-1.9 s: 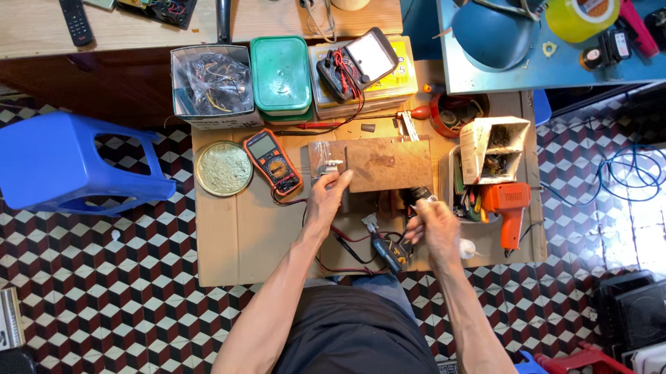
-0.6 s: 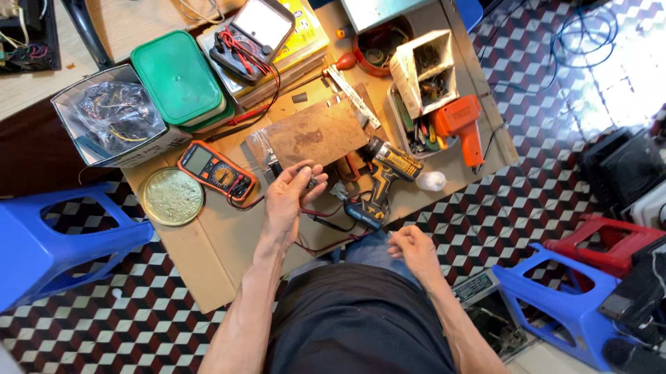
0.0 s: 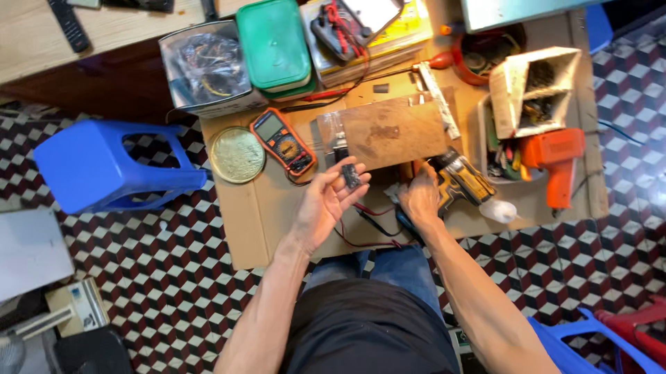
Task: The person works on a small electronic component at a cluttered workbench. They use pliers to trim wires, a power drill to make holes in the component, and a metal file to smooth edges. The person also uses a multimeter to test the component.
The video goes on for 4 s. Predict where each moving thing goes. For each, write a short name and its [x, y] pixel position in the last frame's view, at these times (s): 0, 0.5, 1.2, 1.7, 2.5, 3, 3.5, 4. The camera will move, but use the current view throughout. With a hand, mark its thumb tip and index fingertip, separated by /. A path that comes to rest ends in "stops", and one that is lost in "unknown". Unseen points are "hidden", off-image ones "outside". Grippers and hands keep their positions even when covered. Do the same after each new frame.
small black electronic component: [351, 177] [355, 232] hidden hidden hidden hidden hidden hidden
red-handled scissors: [410, 169] [410, 169] [410, 169] [410, 169] [395, 226] [406, 225] [419, 231] [424, 249]
yellow and black cordless drill: [458, 182] [458, 182] [490, 240] [483, 234] [469, 238] [464, 243] outside outside
left hand: [331, 171]/[352, 159] [348, 222]/[357, 216] [424, 242]/[412, 241] [425, 224]/[416, 219] [400, 224]/[394, 218] [413, 229]/[416, 236] [445, 267]/[447, 266] [452, 307]/[450, 305]
right hand: [402, 179]/[418, 159] [416, 210]/[431, 197] [456, 248]/[462, 237] [457, 243]/[461, 229] [425, 246]/[453, 231] [431, 241]/[442, 243] [439, 256]/[436, 241] [454, 290]/[440, 271]

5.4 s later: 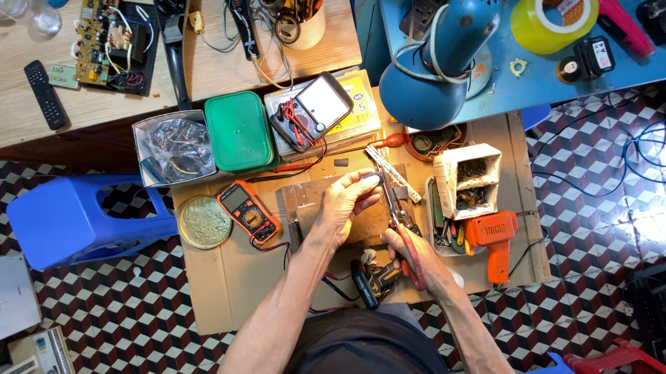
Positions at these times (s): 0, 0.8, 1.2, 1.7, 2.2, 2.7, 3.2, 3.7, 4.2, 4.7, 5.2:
small black electronic component: [369, 178] [396, 233] [397, 252] [400, 266] [422, 274] [433, 283] [439, 286] [443, 290] [447, 294] [437, 289] [425, 284]
red-handled scissors: [400, 226] [416, 278] [418, 299] [420, 316] [436, 318] [447, 323] [454, 332] [459, 337] [465, 343] [482, 344] [459, 332]
left hand: [369, 181]/[372, 173] [396, 235]/[395, 225] [395, 255]/[398, 247] [397, 268]/[400, 264] [416, 272]/[419, 269] [429, 279]/[430, 274] [436, 283]/[437, 278] [439, 287]/[440, 283] [440, 289]/[444, 286] [434, 294]/[442, 278] [429, 291]/[435, 276]
right hand: [388, 233]/[385, 244] [407, 283]/[405, 292] [404, 312]/[418, 316] [404, 319]/[411, 328] [432, 323]/[419, 330] [438, 328]/[432, 337] [444, 335]/[442, 348] [448, 340]/[449, 357] [460, 346]/[447, 358] [479, 346]/[460, 355] [452, 339]/[443, 343]

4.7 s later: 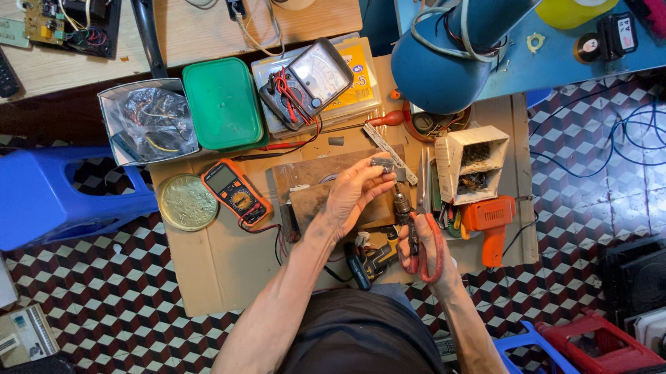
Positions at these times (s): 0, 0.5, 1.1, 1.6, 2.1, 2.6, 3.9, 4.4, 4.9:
small black electronic component: [382, 164] [369, 161] [378, 152] [378, 152] [380, 151] [382, 151] [390, 156] [392, 161] [395, 166]
red-handled scissors: [425, 215] [405, 213] [401, 206] [401, 204] [403, 203] [406, 203] stops
left hand: [376, 166]/[388, 156] [372, 165]/[381, 153] [377, 156]/[379, 153] [377, 158]/[377, 155] [379, 157]/[378, 153] [381, 157]/[380, 153] [389, 157]/[390, 161] [386, 151]/[388, 156] [390, 155]/[393, 159]
right hand: [422, 219]/[404, 234] [397, 221]/[389, 231] [393, 215]/[386, 224] [393, 213]/[387, 223] [393, 211]/[390, 225] [397, 208]/[393, 226] [400, 209]/[400, 228] [400, 214]/[397, 229] [401, 209]/[396, 227]

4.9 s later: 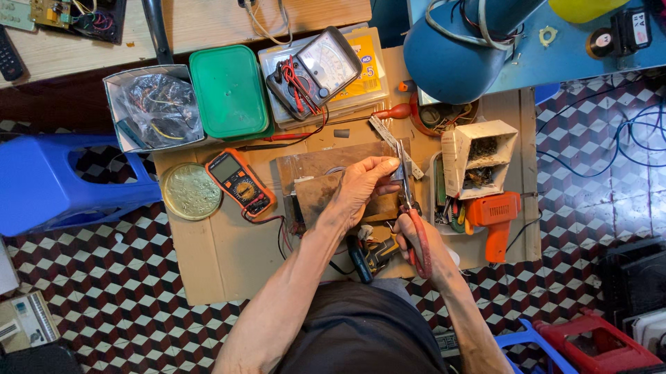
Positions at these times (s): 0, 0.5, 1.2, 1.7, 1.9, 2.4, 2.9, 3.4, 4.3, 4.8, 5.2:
small black electronic component: [398, 171] [397, 171] [399, 173] [400, 172] [396, 170] [385, 155] [312, 167] [337, 183] [325, 205] [319, 199] [357, 166]
red-handled scissors: [411, 210] [411, 209] [413, 210] [412, 209] [419, 206] [417, 208] [389, 251] [371, 246] stops
left hand: [392, 161]/[395, 165] [394, 160]/[398, 163] [394, 163]/[398, 166] [394, 162]/[399, 165] [387, 159]/[392, 163] [380, 163]/[385, 152] [305, 164]/[309, 160] [332, 182]/[332, 170] [321, 201]/[325, 192] [308, 195]/[318, 190] [350, 166]/[354, 156]
right hand: [402, 215]/[396, 232] [402, 215]/[396, 232] [403, 215]/[400, 230] [401, 215]/[401, 236] [409, 211]/[403, 230] [411, 214]/[399, 230] [388, 267]/[401, 247] [387, 199]/[392, 200] [366, 133]/[372, 131] [369, 132]/[375, 130] [383, 167]/[378, 165]

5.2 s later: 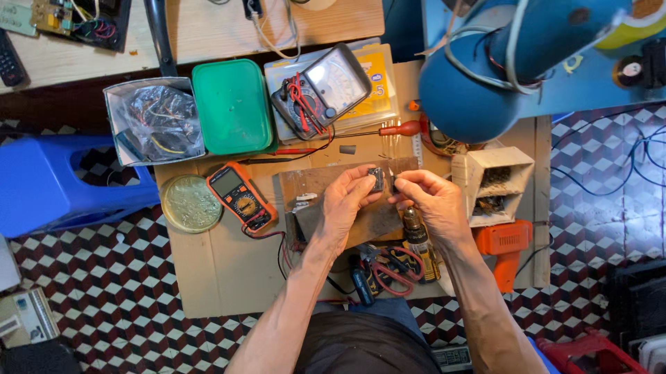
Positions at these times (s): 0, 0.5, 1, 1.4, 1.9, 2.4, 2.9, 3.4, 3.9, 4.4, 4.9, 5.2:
small black electronic component: [376, 180] [392, 176] [386, 177] [381, 177] [371, 183] [369, 185] [345, 200] [367, 197] [401, 171] [405, 161] [396, 167] [385, 172]
red-handled scissors: [385, 265] [385, 265] [385, 265] [385, 265] [385, 265] [385, 265] [385, 265] [384, 261] [441, 247] [421, 218] [414, 218] [406, 223]
small flat black strip: [392, 183] [404, 178] [396, 180] [392, 181] [381, 187] [377, 189] [373, 194] [373, 194] hidden hidden hidden hidden
left hand: [369, 179]/[373, 169] [384, 174]/[386, 166] [377, 175]/[378, 168] [373, 175]/[374, 168] [365, 180]/[366, 175] [363, 182]/[365, 177] [340, 203]/[344, 192] [362, 202]/[365, 189] [395, 173]/[399, 165] [403, 163]/[403, 155] [383, 158]/[394, 157] [382, 173]/[387, 166]
right hand: [404, 182]/[398, 180] [410, 174]/[407, 175] [401, 175]/[398, 178] [397, 176]/[394, 178] [386, 181]/[384, 182] [385, 183]/[381, 185] [408, 238]/[413, 242] [405, 289]/[406, 263] [421, 248]/[416, 251] [405, 222]/[406, 237] [401, 223]/[397, 235] [385, 234]/[410, 235]

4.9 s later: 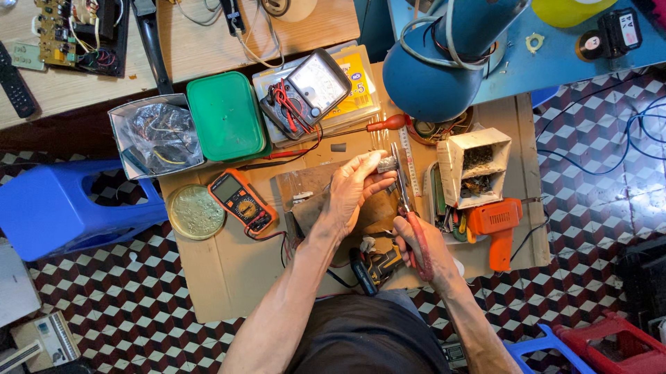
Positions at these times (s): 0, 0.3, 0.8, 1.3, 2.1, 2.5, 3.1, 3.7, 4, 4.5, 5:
small black electronic component: [386, 164] [377, 170] [381, 171] [389, 174] [393, 174] [395, 176] [399, 181] [395, 178] [366, 175] [371, 185] [367, 208]
red-handled scissors: [408, 212] [400, 217] [402, 221] [404, 219] [406, 221] [408, 220] [411, 219] [420, 222] [403, 243] [391, 239] [391, 239]
left hand: [373, 157]/[385, 155] [373, 171]/[379, 164] [375, 171]/[377, 166] [384, 171]/[386, 167] [386, 172]/[389, 168] [388, 173]/[391, 171] [394, 178]/[397, 175] [379, 176]/[389, 172] [353, 175]/[368, 167] [361, 189]/[370, 177] [360, 201]/[369, 203]
right hand: [397, 218]/[395, 231] [382, 229]/[406, 229] [385, 228]/[396, 239] [392, 224]/[397, 239] [394, 228]/[394, 239] [399, 227]/[395, 241] [401, 224]/[399, 242] [405, 223]/[404, 244] [395, 255]/[421, 258] [407, 217]/[405, 209] [376, 215]/[376, 203]

